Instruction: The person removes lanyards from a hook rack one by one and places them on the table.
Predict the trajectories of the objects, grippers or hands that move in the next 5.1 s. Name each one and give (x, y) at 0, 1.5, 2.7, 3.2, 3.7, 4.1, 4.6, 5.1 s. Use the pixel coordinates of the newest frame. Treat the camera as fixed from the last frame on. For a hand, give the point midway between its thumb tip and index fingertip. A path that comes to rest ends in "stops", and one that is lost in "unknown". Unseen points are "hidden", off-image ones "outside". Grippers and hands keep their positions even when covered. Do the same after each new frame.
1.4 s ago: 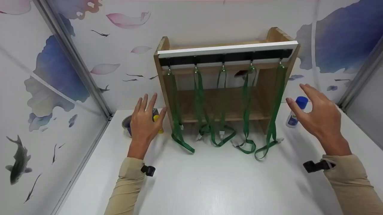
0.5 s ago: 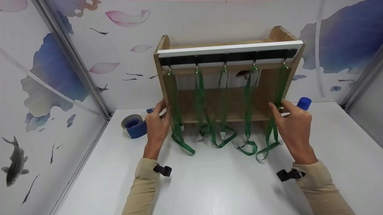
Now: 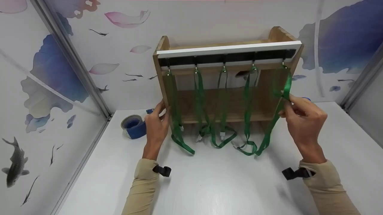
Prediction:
green lanyard: (278, 115) (284, 126) (288, 127) (296, 123) (291, 134) (291, 140) stops
right hand: (287, 98) (292, 111) (296, 108) (304, 104) (294, 123) (293, 131) (298, 136) (281, 121)

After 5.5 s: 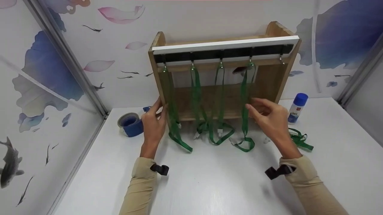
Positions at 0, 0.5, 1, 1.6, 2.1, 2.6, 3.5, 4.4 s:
green lanyard: (245, 111) (243, 108) (242, 105) (248, 119) (252, 117) (255, 145) (252, 154) (252, 150)
right hand: (252, 104) (245, 100) (250, 96) (257, 93) (261, 93) (253, 123) (249, 143) (252, 148)

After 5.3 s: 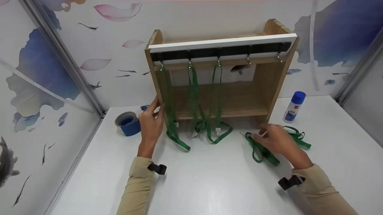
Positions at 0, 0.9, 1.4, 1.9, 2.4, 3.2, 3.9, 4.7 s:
green lanyard: (218, 107) (215, 102) (219, 94) (222, 132) (222, 132) (222, 138) (220, 137) (222, 141)
right hand: (255, 135) (213, 105) (225, 94) (227, 106) (227, 106) (226, 113) (223, 143) (219, 153)

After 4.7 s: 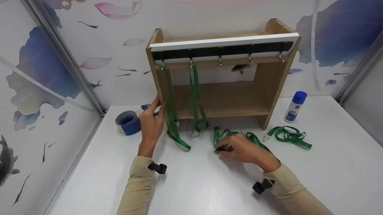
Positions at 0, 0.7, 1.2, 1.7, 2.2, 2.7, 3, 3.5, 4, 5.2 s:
green lanyard: (195, 99) (195, 99) (195, 99) (195, 99) (195, 99) (193, 99) (192, 110) (197, 113) (191, 126) (196, 145)
left hand: (167, 99) (166, 99) (167, 100) (159, 98) (199, 100) (195, 98) (192, 96) (196, 95) (198, 111) (203, 136)
right hand: (220, 152) (227, 137) (282, 96) (276, 96) stops

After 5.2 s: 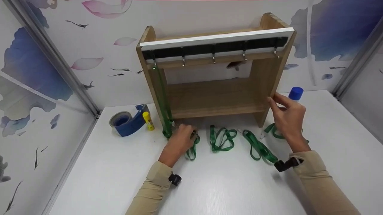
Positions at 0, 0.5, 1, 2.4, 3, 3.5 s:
green lanyard: (165, 107) (165, 107) (165, 110) (152, 104) (153, 109) (145, 134)
left hand: (199, 135) (171, 100) (169, 100) (138, 86) (142, 91) (145, 111)

